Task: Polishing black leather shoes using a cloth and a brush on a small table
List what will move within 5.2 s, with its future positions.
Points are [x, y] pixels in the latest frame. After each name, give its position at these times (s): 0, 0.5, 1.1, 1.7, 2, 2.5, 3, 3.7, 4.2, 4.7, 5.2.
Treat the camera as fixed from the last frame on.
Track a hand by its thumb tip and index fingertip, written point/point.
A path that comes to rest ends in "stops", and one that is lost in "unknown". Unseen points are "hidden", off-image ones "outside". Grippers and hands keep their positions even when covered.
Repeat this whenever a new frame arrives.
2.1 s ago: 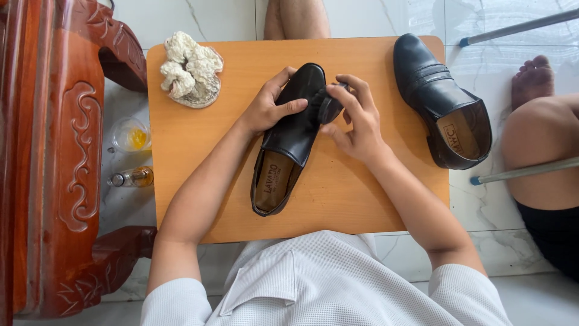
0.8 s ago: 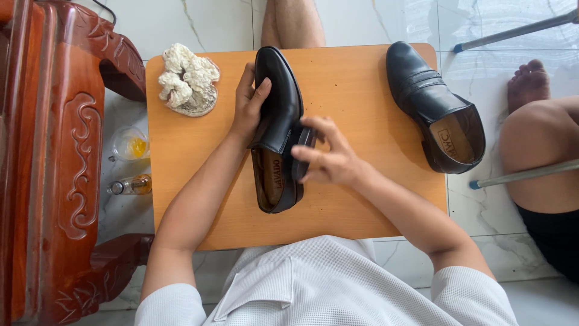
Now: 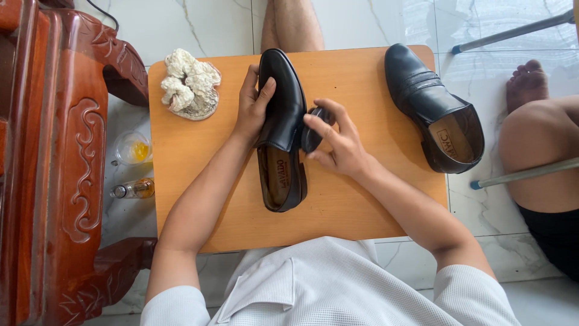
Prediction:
plain black leather loafer with LAVADO insole: [281, 129] [294, 132] [296, 118] [293, 111] [291, 109] stops
black oval shoe brush: [313, 129] [340, 93] [348, 89] [316, 122] [321, 107] [308, 132] [309, 123] [301, 151] [320, 103] [293, 160] [314, 106]
left hand: [271, 78]/[272, 78] [286, 86]/[278, 66] [294, 113]/[311, 95] [285, 106]/[306, 94] [283, 105]/[302, 97] [279, 107]/[297, 100] [278, 107]/[295, 100] [278, 106]/[294, 100] [276, 108]/[292, 98] [273, 105]/[290, 98] [277, 105]/[295, 97]
right hand: [303, 164]/[299, 124] [348, 111]/[348, 71] [366, 93]/[348, 70] [306, 143]/[318, 98] [308, 128]/[322, 87] [301, 144]/[315, 110] [303, 135]/[314, 109] [293, 161]/[301, 128] [311, 113]/[325, 90] [285, 170]/[295, 140] [301, 128]/[309, 85]

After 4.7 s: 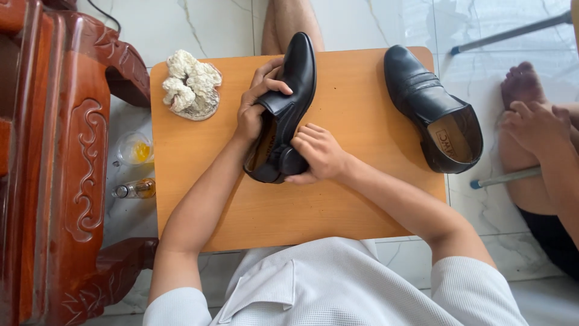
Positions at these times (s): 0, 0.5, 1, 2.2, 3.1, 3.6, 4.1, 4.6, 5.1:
black oval shoe brush: [292, 160] [313, 106] [301, 128] [312, 103] [303, 115] [298, 129] [315, 94] [311, 113] [318, 98]
right hand: [284, 171]/[294, 141] [300, 128]/[308, 86] [294, 135]/[305, 92] [300, 118]/[312, 77] [296, 124]/[313, 79] [294, 145]/[302, 93] [325, 95]/[323, 64] [313, 107]/[305, 112] [321, 94]/[315, 112]

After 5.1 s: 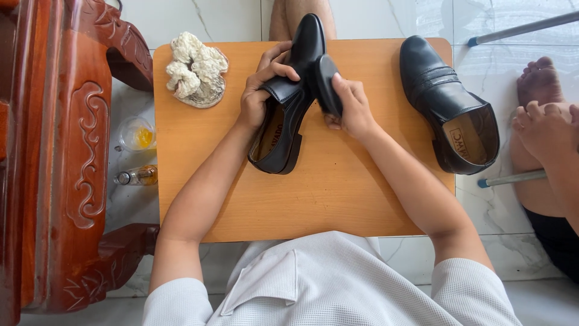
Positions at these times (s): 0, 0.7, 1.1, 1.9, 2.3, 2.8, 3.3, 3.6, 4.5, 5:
black oval shoe brush: [327, 87] [311, 117] [318, 102] [312, 108] [324, 88] [315, 118] [313, 121] [314, 115] [313, 128] [311, 132]
left hand: [277, 93]/[297, 85] [273, 92]/[292, 80] [273, 92]/[292, 81] [271, 87]/[287, 75] [275, 81]/[289, 58] [280, 85]/[288, 56] [272, 87]/[288, 54] [273, 86]/[287, 57] [278, 83]/[285, 59] [278, 83]/[285, 58]
right hand: [331, 82]/[323, 101] [311, 114]/[313, 114] [316, 107]/[316, 109] [309, 112]/[319, 122] [325, 84]/[326, 109] [313, 115]/[324, 126] [311, 112]/[319, 121] [307, 116]/[316, 124] [313, 132]/[312, 130] [312, 130]/[313, 126]

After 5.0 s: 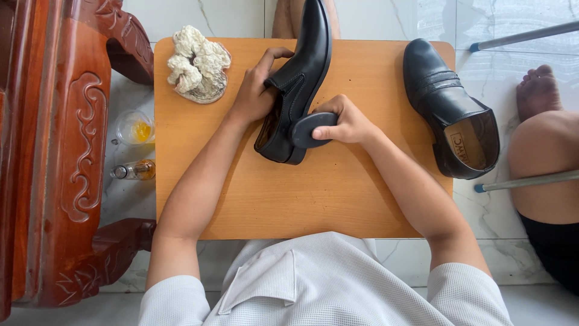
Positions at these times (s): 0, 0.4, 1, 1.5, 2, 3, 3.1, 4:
black oval shoe brush: [313, 129] [327, 98] [324, 106] [318, 124] [327, 99] [336, 90] [334, 94] [319, 120]
right hand: [314, 128]/[315, 124] [323, 107]/[323, 113] [321, 109]/[330, 116] [321, 120]/[316, 116] [324, 108]/[326, 115] [337, 91]/[336, 104] [338, 92]/[337, 105] [323, 113]/[327, 118]

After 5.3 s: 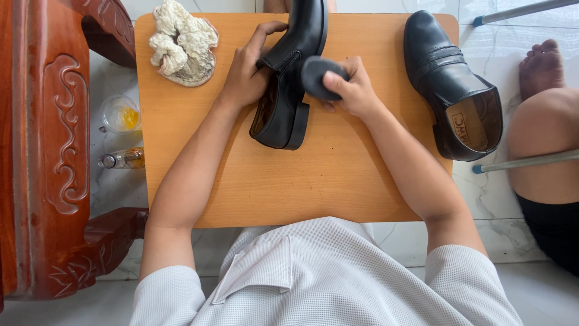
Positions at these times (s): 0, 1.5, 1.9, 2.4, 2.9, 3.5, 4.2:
black oval shoe brush: [324, 78] [323, 69] [312, 93] [319, 80] [324, 71] [314, 90] [326, 60]
right hand: [323, 83]/[320, 91] [319, 69]/[324, 90] [314, 80]/[321, 95] [319, 77]/[323, 93] [323, 73]/[322, 88] [319, 82]/[322, 95] [327, 64]/[324, 79]

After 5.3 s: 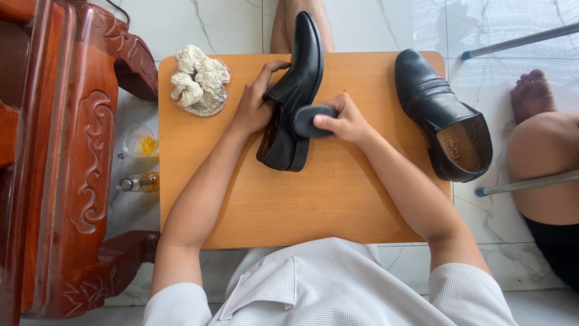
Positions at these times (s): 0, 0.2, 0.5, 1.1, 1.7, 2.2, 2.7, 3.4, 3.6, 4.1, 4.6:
plain black leather loafer with LAVADO insole: [293, 93] [293, 93] [293, 92] [293, 92] [294, 93] [295, 92] [305, 96] [297, 125] [302, 130] [294, 135] [294, 140]
black oval shoe brush: [314, 120] [317, 115] [314, 118] [323, 102] [325, 98] [328, 89] [338, 88] [329, 111] [337, 83] [338, 86] [333, 103]
left hand: [278, 92]/[287, 63] [276, 93]/[286, 63] [278, 91]/[286, 63] [277, 92]/[287, 63] [277, 95]/[287, 64] [279, 95]/[291, 63] [291, 99]/[305, 71] [287, 106]/[291, 71] [289, 105]/[296, 77] [278, 95]/[296, 101] [285, 94]/[309, 88]
right hand: [318, 115]/[319, 123] [319, 109]/[322, 119] [318, 109]/[323, 121] [321, 102]/[326, 118] [325, 98]/[330, 116] [328, 92]/[329, 113] [355, 76]/[345, 102] [335, 103]/[340, 117] [344, 81]/[343, 102] [341, 86]/[342, 100] [333, 99]/[336, 110]

